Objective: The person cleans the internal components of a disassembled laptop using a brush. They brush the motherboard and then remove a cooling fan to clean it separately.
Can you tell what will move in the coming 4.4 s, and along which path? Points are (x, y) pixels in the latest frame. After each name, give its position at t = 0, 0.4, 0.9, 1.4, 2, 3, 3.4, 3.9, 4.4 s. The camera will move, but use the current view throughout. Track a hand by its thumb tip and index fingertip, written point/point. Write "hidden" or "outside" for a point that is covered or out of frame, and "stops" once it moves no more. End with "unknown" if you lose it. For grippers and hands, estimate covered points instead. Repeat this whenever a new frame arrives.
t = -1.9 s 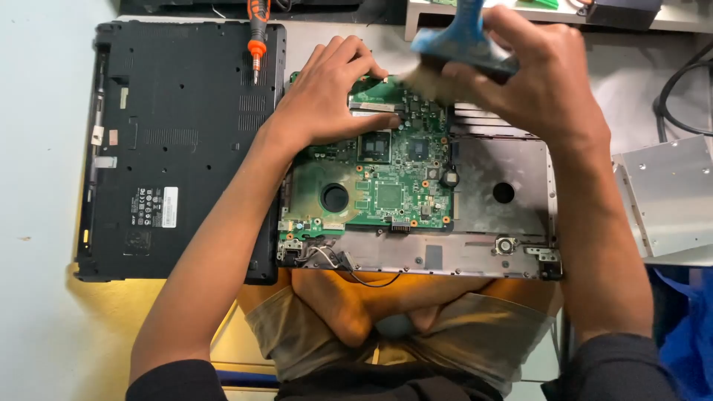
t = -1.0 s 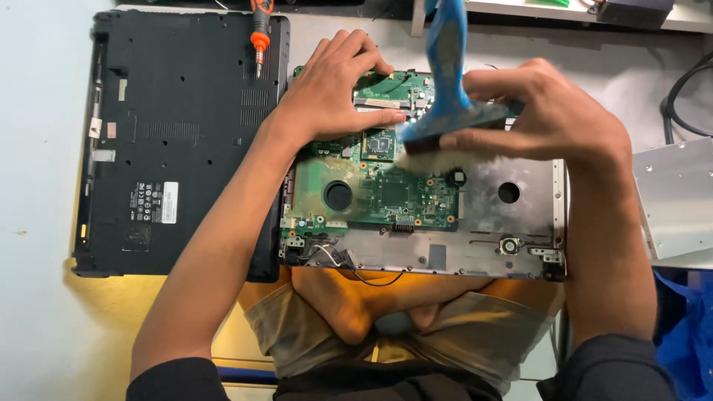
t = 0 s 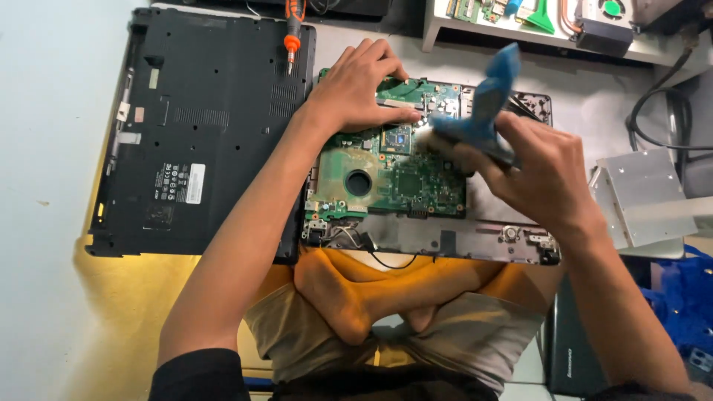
blue-handled paint brush: (479, 125) (500, 164) (484, 233) (505, 150) (499, 145) (527, 153) (499, 103) (405, 191) (367, 157)
left hand: (419, 119)/(401, 82) (418, 116)/(402, 80) (419, 117)/(401, 83) (416, 117)/(401, 82) (417, 117)/(401, 83) (418, 117)/(402, 82) (417, 118)/(400, 83) (419, 115)/(403, 82) (424, 113)/(397, 100)
right hand: (461, 155)/(476, 127) (479, 194)/(494, 168) (473, 260)/(477, 233) (480, 175)/(503, 149) (482, 166)/(502, 151) (504, 177)/(513, 146) (484, 117)/(504, 92) (399, 209)/(404, 187) (357, 192)/(364, 176)

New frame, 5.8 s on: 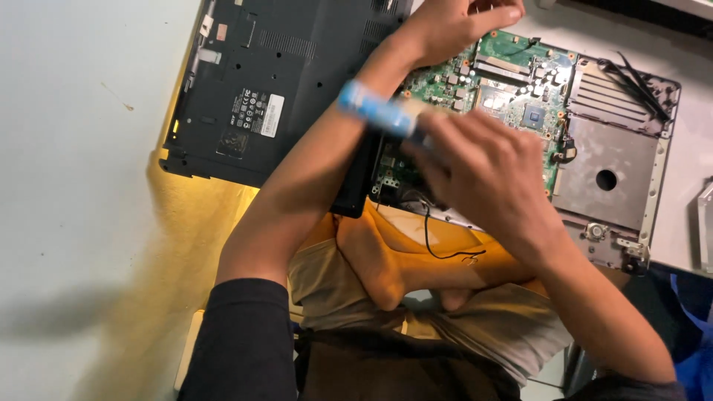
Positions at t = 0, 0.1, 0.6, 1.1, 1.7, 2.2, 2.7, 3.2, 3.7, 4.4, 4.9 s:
blue-handled paint brush: (390, 120) (400, 141) (413, 145) (410, 112) (442, 31) outside (536, 52) (610, 47) (523, 129) (658, 97) (667, 99)
left hand: (521, 14)/(521, 18) (522, 16)/(520, 20) (520, 13)/(515, 19) outside/(516, 8) outside outside outside outside/(488, 2) outside/(489, 7) outside/(477, 7) outside/(474, 0)
right hand: (414, 140)/(426, 132) (414, 168)/(418, 143) (412, 167)/(417, 135) (422, 128)/(430, 104) (448, 50)/(457, 35) (453, 15)/outside (516, 81)/(528, 31) (577, 72)/(610, 50) (517, 158)/(522, 136) (618, 107)/(666, 91) (622, 112)/(670, 91)

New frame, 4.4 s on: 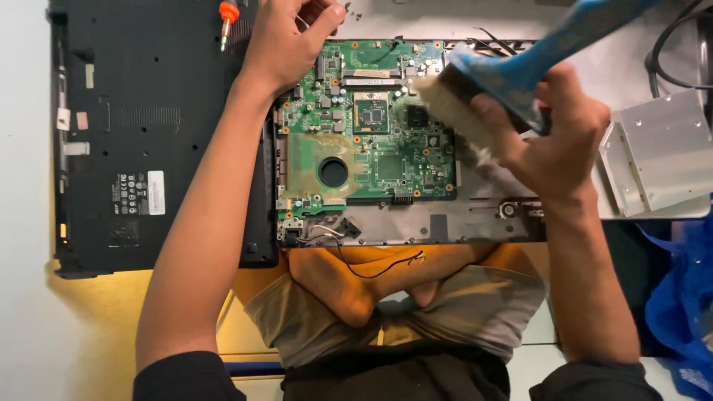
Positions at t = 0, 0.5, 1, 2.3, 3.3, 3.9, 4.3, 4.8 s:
blue-handled paint brush: (507, 80) (510, 83) (466, 137) (460, 106) (421, 34) outside (293, 14) (305, 50)
right hand: (475, 98)/(512, 72) (478, 104)/(513, 73) (456, 160)/(463, 131) (447, 133)/(463, 103) (413, 57)/(439, 20) (438, 21)/outside (300, 34)/outside (305, 83)/(308, 24)

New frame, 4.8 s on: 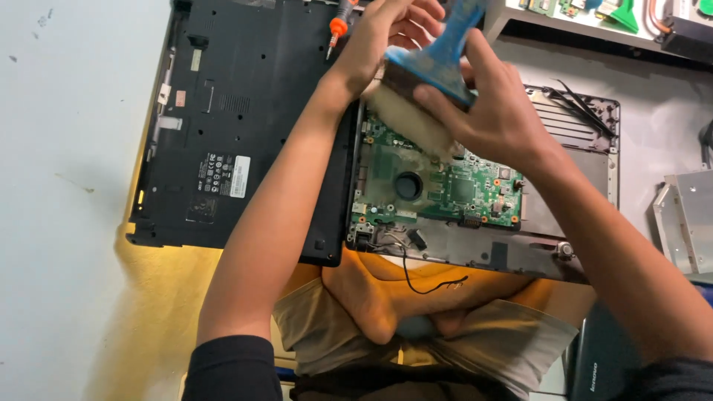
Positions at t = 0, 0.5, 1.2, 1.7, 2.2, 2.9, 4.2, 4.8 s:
blue-handled paint brush: (432, 72) (382, 137) (430, 178) (521, 226) (611, 199) (587, 203) stops
wired coin cell battery: (537, 144) (537, 144) (537, 144) (537, 144) (537, 144) (535, 153) (505, 174) (505, 174)
left hand: outside/(439, 20) (426, 0)/(439, 20) (427, 14)/(436, 27) (424, 16)/(435, 23) (436, 15)/(438, 23) (430, 24)/(431, 31) (438, 23)/(436, 32) (439, 22)/(440, 31)
right hand: (415, 100)/(430, 51) (391, 164)/(400, 137) (428, 202)/(432, 174) (511, 250)/(525, 217) (620, 192)/(628, 197) (534, 159)/(536, 140) (562, 116)/(572, 95) (571, 63)/(565, 59)

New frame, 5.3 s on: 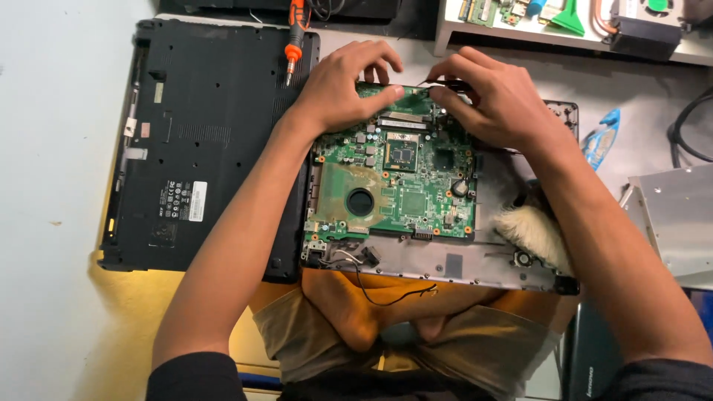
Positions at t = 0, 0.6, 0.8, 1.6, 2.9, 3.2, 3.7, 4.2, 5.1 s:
left hand: (398, 92)/(397, 77) (407, 105)/(402, 88) (410, 105)/(413, 89) (410, 103)/(412, 96) (403, 100)/(412, 91) (403, 103)/(409, 88) (404, 102)/(409, 87) (404, 101)/(412, 90) (404, 102)/(408, 93)
right hand: (433, 93)/(435, 78) (434, 94)/(429, 91) stops

